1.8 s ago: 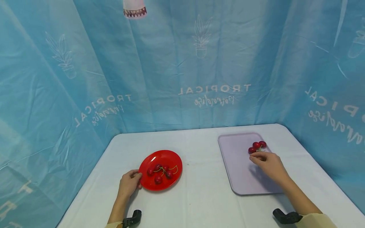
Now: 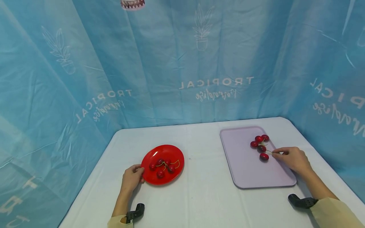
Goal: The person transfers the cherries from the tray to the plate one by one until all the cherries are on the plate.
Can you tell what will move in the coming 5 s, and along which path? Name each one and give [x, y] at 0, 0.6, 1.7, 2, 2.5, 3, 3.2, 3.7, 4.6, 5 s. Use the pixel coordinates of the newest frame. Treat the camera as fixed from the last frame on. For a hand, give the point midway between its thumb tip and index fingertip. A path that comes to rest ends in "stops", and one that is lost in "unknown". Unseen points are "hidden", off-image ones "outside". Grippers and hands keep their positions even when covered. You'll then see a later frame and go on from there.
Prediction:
pair of red cherries: [263, 153] [263, 153] [262, 148] [261, 147] [257, 146] [253, 145] [250, 144] [243, 144] [226, 145] [216, 147]
right hand: [275, 155] [273, 154] [274, 153] [273, 151] [270, 150] [266, 149] [264, 149] [254, 148] [236, 147] [225, 149]

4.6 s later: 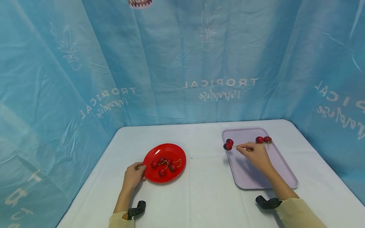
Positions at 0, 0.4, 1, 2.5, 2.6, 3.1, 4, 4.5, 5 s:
pair of red cherries: [229, 145] [219, 147] [206, 148] [176, 157] [175, 156] [170, 154] [165, 151] stops
right hand: [238, 148] [228, 149] [214, 151] [185, 157] [184, 156] [179, 154] [173, 152] [171, 154] [174, 152]

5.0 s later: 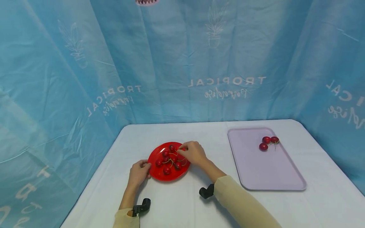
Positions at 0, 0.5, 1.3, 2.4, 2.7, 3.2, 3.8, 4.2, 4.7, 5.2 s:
right hand: [179, 151] [192, 147] [211, 145] [236, 143] [240, 145] [248, 146] [261, 144] [271, 144] [278, 148] [281, 151]

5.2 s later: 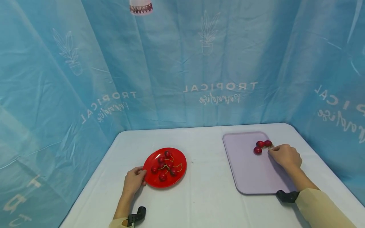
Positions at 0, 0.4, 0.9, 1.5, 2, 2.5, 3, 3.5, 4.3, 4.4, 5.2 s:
single red cherry: [268, 144] [268, 146] [269, 142] [253, 137] [242, 138] [230, 142] [218, 146] [208, 149] [191, 153] [188, 154] [177, 161]
right hand: [274, 154] [276, 155] [276, 153] [261, 147] [250, 147] [237, 150] [226, 154] [216, 157] [198, 160] [196, 160] [184, 166]

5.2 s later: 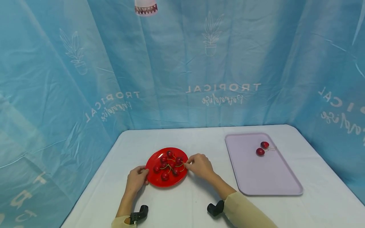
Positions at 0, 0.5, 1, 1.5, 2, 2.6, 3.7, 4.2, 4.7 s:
right hand: [187, 166] [184, 169] [193, 163] [204, 160] [214, 157] [229, 152] [257, 148] [266, 147] [269, 150]

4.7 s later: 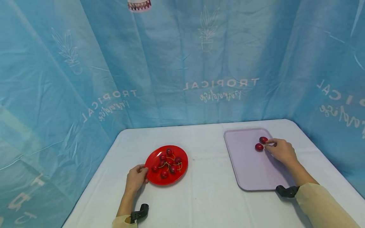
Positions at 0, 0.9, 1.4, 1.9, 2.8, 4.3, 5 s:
single red cherry: [259, 147] [257, 145] [254, 143] [243, 141] [226, 140] [193, 144] [180, 153]
right hand: [268, 146] [267, 149] [264, 146] [252, 144] [235, 143] [200, 147] [187, 154]

